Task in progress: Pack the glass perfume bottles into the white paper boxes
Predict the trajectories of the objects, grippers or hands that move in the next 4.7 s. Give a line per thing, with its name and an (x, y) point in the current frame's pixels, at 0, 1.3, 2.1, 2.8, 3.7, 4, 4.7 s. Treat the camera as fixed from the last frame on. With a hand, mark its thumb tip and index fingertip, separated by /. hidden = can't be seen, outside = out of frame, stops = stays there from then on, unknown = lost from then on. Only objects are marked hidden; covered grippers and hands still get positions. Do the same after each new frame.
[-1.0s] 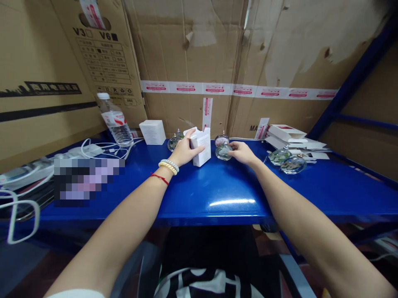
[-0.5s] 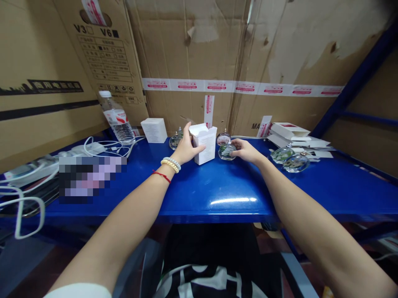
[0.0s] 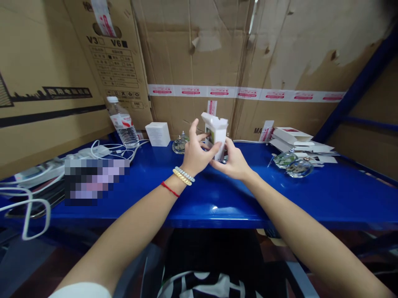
white perfume box with flower picture: (215, 137) (210, 147) (221, 156) stops
round greenish glass perfume bottle: hidden (229, 155) (239, 149) stops
left hand: (218, 144)/(196, 119) (206, 145)/(202, 137) (212, 172)/(217, 157) (173, 142)/(167, 135) (180, 145)/(161, 143) (184, 146)/(164, 144) (190, 139)/(170, 134)
right hand: (212, 160)/(216, 141) (234, 160)/(232, 150) (239, 152)/(240, 147) (250, 145)/(251, 137) (247, 146)/(247, 140) (247, 145)/(246, 141) (244, 145)/(241, 142)

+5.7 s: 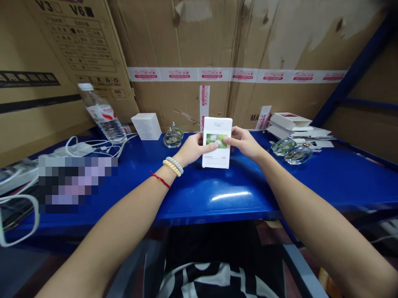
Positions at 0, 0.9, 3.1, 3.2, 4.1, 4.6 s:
white perfume box with flower picture: (216, 143) (216, 148) (197, 141) (194, 140) (195, 136) (195, 136)
round clear glass perfume bottle: (283, 147) (283, 147) (283, 147) (283, 147) (283, 147) (228, 157)
left hand: (220, 146)/(215, 138) (216, 157)/(215, 145) (198, 148)/(196, 134) (196, 146)/(191, 129) (223, 152)/(225, 141) (234, 164)/(226, 148)
right hand: (222, 139)/(226, 137) (279, 112)/(279, 110) (265, 140)/(272, 140) (272, 140)/(276, 138) (245, 141)/(242, 140) (231, 150)/(226, 147)

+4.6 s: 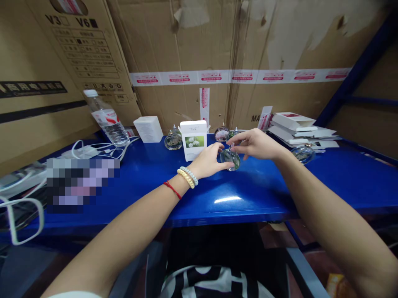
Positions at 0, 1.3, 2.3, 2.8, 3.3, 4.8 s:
round clear glass perfume bottle: (229, 159) (227, 162) (226, 155) (225, 154) (229, 150) (227, 151)
left hand: (234, 166)/(226, 150) (225, 164)/(229, 153) (236, 169)/(227, 151) (231, 167)/(228, 146) (233, 162)/(233, 140) (228, 160)/(231, 141)
right hand: (230, 151)/(226, 148) (228, 151)/(226, 152) (230, 139)/(228, 142) (227, 138)/(218, 139) (233, 131)/(216, 138) (229, 133)/(218, 140)

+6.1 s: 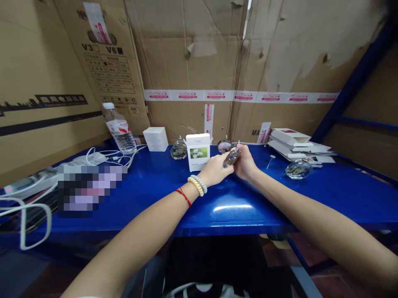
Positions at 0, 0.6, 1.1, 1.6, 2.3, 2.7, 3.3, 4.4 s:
round clear glass perfume bottle: (231, 157) (236, 165) (226, 164) (225, 167) (228, 169) (227, 172) stops
silver perfume cap: (271, 161) (271, 161) (267, 160) (265, 159) (228, 158) stops
left hand: (231, 166)/(235, 161) (243, 182)/(233, 148) (236, 173)/(223, 160) (234, 177)/(223, 162) (233, 180)/(228, 167) (229, 181)/(227, 170) (230, 182)/(226, 170) (207, 154)/(187, 135)
right hand: (236, 143)/(230, 150) (244, 140)/(224, 155) (241, 140)/(239, 148) (262, 161)/(262, 157) (225, 156)/(223, 153) (228, 162)/(222, 156) (227, 171)/(221, 158) (227, 175)/(229, 170)

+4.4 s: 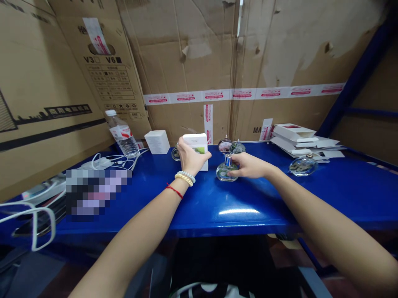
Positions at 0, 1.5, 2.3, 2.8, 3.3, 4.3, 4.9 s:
white perfume box with flower picture: (197, 151) (229, 167) (230, 168) (227, 168) (227, 169) (226, 169) (226, 164)
round clear glass perfume bottle: (226, 172) (232, 149) (227, 159) (225, 156) (224, 158) hidden hidden
silver perfume cap: (228, 161) (249, 137) (233, 149) (230, 147) (228, 150) hidden hidden
left hand: (207, 154)/(186, 136) (229, 173)/(220, 155) (229, 174)/(221, 155) (229, 172)/(221, 153) (230, 170)/(224, 156) (230, 171)/(223, 154) (227, 169)/(213, 148)
right hand: (227, 175)/(230, 170) (240, 155)/(239, 143) (234, 160)/(232, 158) (231, 157)/(227, 154) (228, 158)/(229, 154) (228, 153)/(227, 150) (235, 159)/(233, 153)

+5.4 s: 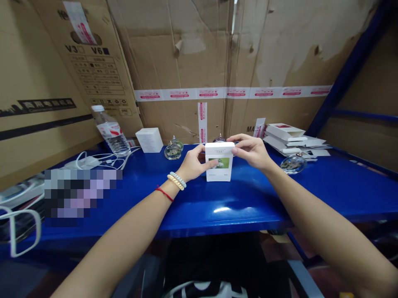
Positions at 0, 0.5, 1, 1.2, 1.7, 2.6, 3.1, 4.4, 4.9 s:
left hand: (218, 163)/(212, 152) (213, 152)/(210, 156) (212, 152)/(212, 145) (217, 160)/(218, 153) (217, 161)/(210, 150) (219, 160)/(212, 151) (215, 158)/(212, 157) (213, 148)/(213, 155) (213, 146)/(212, 148)
right hand: (231, 152)/(231, 151) (232, 149)/(230, 157) (234, 149)/(228, 152) (228, 157)/(223, 156) (230, 155)/(239, 156) (231, 156)/(234, 156) (229, 152)/(227, 149) (223, 149)/(222, 155) (220, 153)/(222, 151)

